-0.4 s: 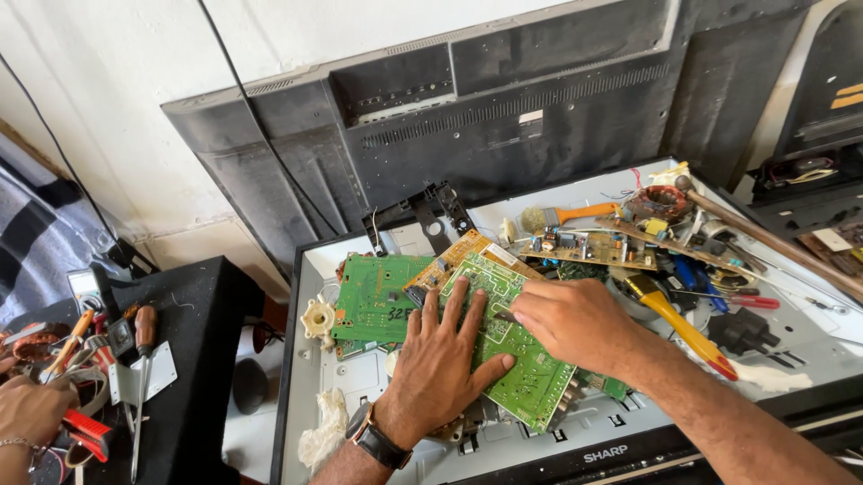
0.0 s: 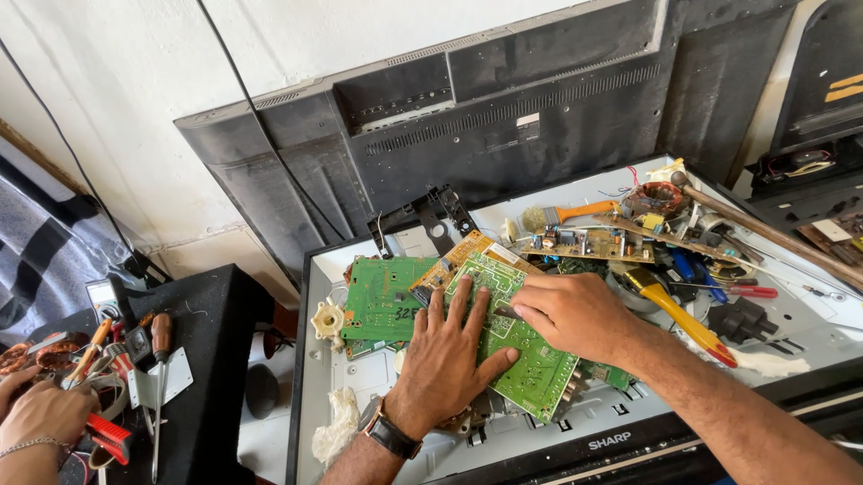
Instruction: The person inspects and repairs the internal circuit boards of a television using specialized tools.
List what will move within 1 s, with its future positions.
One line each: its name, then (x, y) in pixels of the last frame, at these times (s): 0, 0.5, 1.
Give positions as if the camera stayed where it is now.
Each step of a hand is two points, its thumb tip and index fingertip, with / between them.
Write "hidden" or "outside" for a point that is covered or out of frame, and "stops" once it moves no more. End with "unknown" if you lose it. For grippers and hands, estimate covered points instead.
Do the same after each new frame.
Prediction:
small metal scraping blade: (506, 311) (507, 316) (505, 331)
left hand: (517, 351)/(484, 288) (526, 353)/(496, 302) (77, 423)/(64, 430)
right hand: (518, 307)/(514, 308) (514, 308)/(521, 313) (516, 330)/(512, 330)

